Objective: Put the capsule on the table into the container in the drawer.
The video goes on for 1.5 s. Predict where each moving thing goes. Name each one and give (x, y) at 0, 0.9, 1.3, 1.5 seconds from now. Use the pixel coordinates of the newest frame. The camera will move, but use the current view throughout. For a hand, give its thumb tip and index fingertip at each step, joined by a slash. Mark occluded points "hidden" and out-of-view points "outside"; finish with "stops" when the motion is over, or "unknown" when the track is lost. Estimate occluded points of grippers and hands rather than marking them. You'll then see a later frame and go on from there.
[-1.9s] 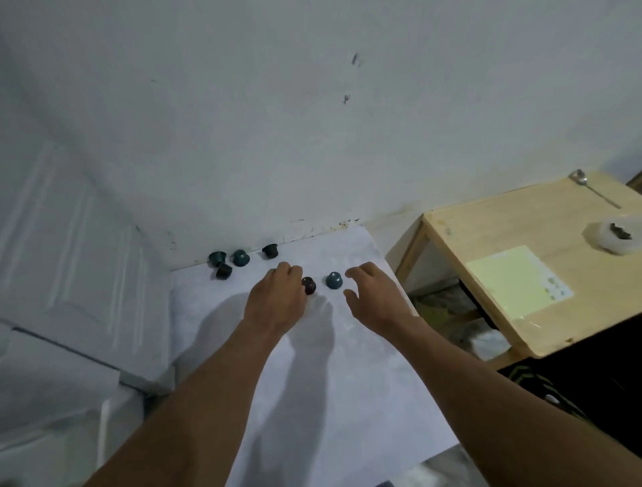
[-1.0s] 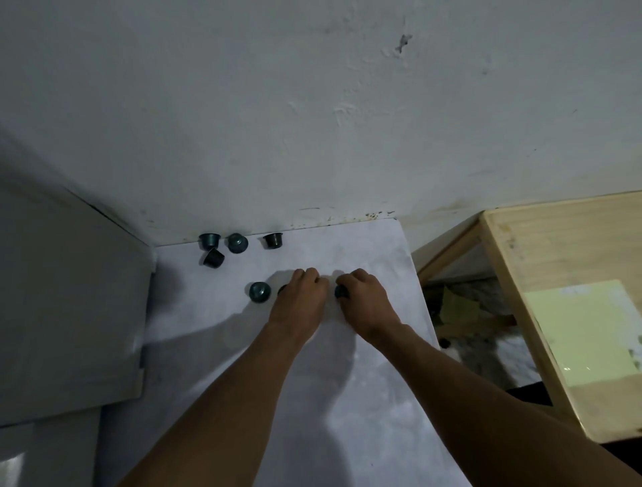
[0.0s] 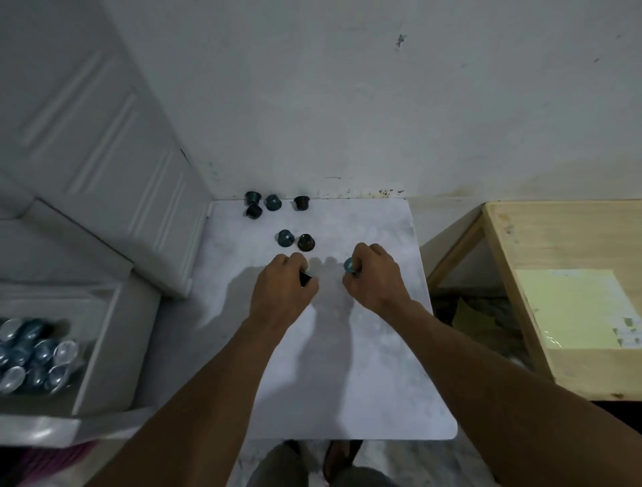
dark capsule with blue lid: (304, 277) outside outside outside
teal capsule with blue lid: (350, 265) (58, 462) outside outside
left hand: (312, 276)/(302, 271) outside outside outside
right hand: (351, 273)/(358, 268) outside/(42, 438) outside outside

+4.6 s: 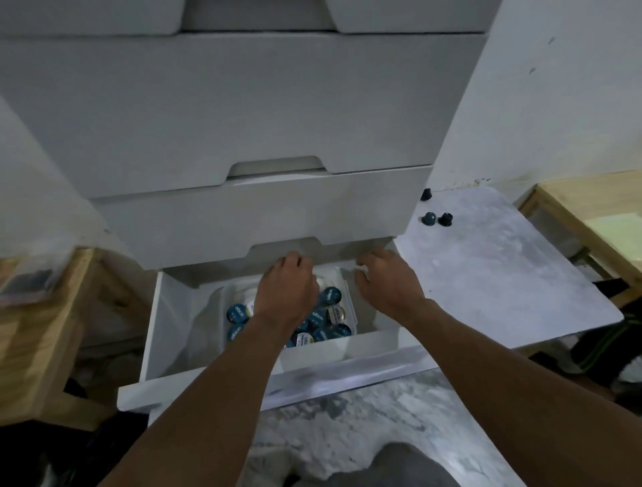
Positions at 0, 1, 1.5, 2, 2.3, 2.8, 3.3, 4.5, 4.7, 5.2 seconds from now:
teal capsule with white lid: (428, 219) (428, 219) (428, 219) (428, 219) (432, 219) (429, 224) (438, 219) (445, 307) (385, 338) (262, 348)
black capsule with blue lid: (445, 219) (445, 219) (445, 219) (445, 219) (444, 218) (442, 220) (467, 213) (490, 277) (429, 302) (326, 317)
left hand: (311, 271)/(307, 259) (495, 283)/(496, 272) (460, 233)/(458, 221) (434, 221)/(434, 214) (440, 213)/(433, 199) (434, 219)/(430, 210) (447, 218)/(446, 210) (468, 312)/(453, 304) (409, 343)/(388, 329) (279, 356)/(260, 340)
right hand: (358, 266)/(362, 264) (582, 273)/(579, 252) (513, 223)/(510, 211) (463, 212)/(457, 205) (448, 212)/(443, 207) (447, 212)/(443, 215) (473, 213)/(466, 205) (495, 293)/(485, 267) (437, 320)/(424, 294) (329, 332)/(323, 319)

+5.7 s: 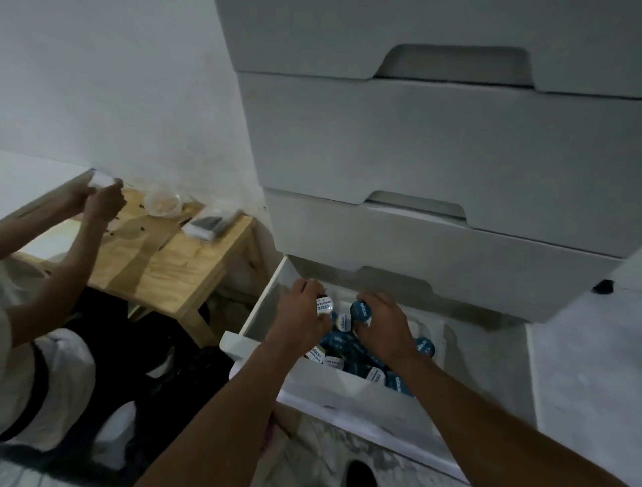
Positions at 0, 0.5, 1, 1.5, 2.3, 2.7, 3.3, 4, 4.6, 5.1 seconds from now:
teal capsule with white lid: (324, 305) (335, 297) (337, 294) (338, 295) (346, 302) stops
left hand: (330, 314)/(324, 290) (336, 306)/(339, 284) (341, 301)/(340, 280) (339, 301)/(341, 280) (339, 304)/(345, 289) (334, 303)/(338, 291) (346, 299)/(343, 290) (418, 384)/(412, 359) outside outside
right hand: (360, 322)/(358, 297) (362, 317)/(366, 290) (363, 319)/(365, 295) (365, 309)/(358, 291) (364, 306)/(359, 296) (361, 309)/(356, 298) (378, 308)/(381, 300) (494, 390)/(504, 368) outside outside

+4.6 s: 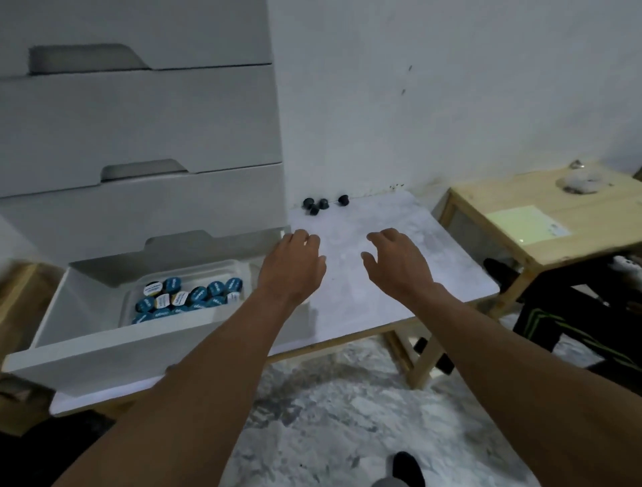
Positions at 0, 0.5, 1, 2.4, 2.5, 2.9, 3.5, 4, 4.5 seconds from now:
black capsule with blue lid: (313, 210) (313, 210) (313, 210) (328, 207) (332, 204) (348, 207) (274, 285) (143, 315) (135, 287)
black capsule with blue lid: (343, 200) (343, 200) (343, 200) (347, 196) (352, 193) (373, 201) (320, 256) (210, 285) (189, 275)
left hand: (320, 256)/(312, 245) (370, 216)/(358, 209) (345, 213)/(343, 209) (330, 207)/(324, 204) (336, 203)/(329, 199) (364, 210)/(344, 196) (289, 286)/(267, 267) (155, 318)/(135, 291) (141, 294)/(133, 273)
right hand: (366, 253)/(371, 239) (410, 213)/(408, 204) (376, 194)/(374, 186) (351, 197)/(349, 194) (355, 196)/(351, 189) (376, 207)/(371, 195) (326, 264)/(311, 246) (207, 296)/(199, 273) (191, 282)/(182, 266)

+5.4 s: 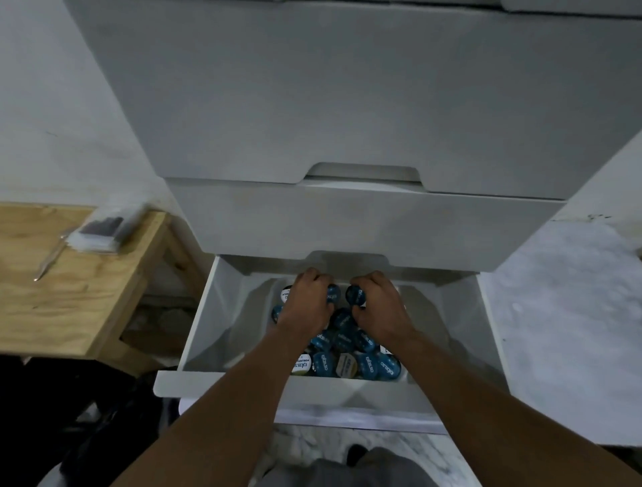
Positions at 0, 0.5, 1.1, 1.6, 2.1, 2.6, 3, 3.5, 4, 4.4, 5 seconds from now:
left hand: (328, 302)/(330, 281) (327, 301)/(333, 277) (329, 295)/(332, 283) (329, 296)/(330, 283) (326, 303)/(315, 284) (482, 360)/(469, 319) (612, 325)/(611, 289) (607, 282)/(600, 255) (525, 227)/(524, 214) (483, 237)/(486, 214) (483, 226)/(478, 218)
right hand: (360, 306)/(353, 282) (361, 304)/(355, 287) (366, 303)/(353, 295) (363, 302)/(351, 294) (388, 303)/(388, 284) (564, 366)/(570, 332) outside outside (583, 222)/(576, 205) (517, 216)/(508, 206) (501, 218)/(496, 216)

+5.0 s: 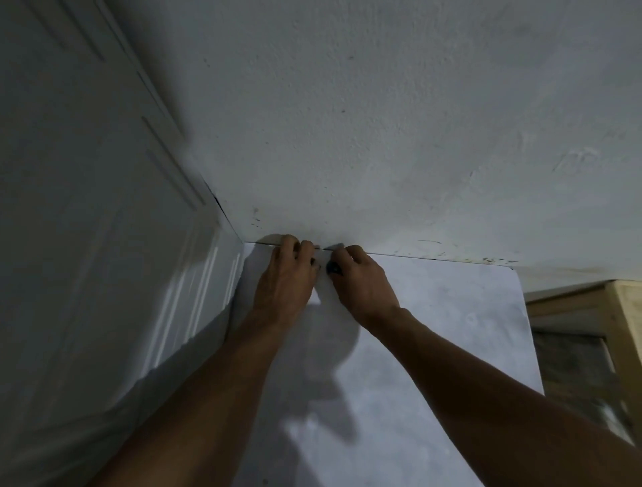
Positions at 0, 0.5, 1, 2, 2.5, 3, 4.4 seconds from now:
teal capsule with white lid: (307, 255) (308, 270) (313, 367) outside outside outside (31, 429)
teal capsule with blue lid: (333, 267) (350, 275) (395, 377) outside outside (45, 451) (65, 432)
left hand: (312, 273)/(305, 260) (312, 283)/(304, 256) (345, 436)/(308, 370) outside outside outside outside
right hand: (335, 267)/(334, 260) (356, 284)/(348, 258) (412, 427)/(417, 422) outside outside outside/(7, 446) (18, 464)/(40, 432)

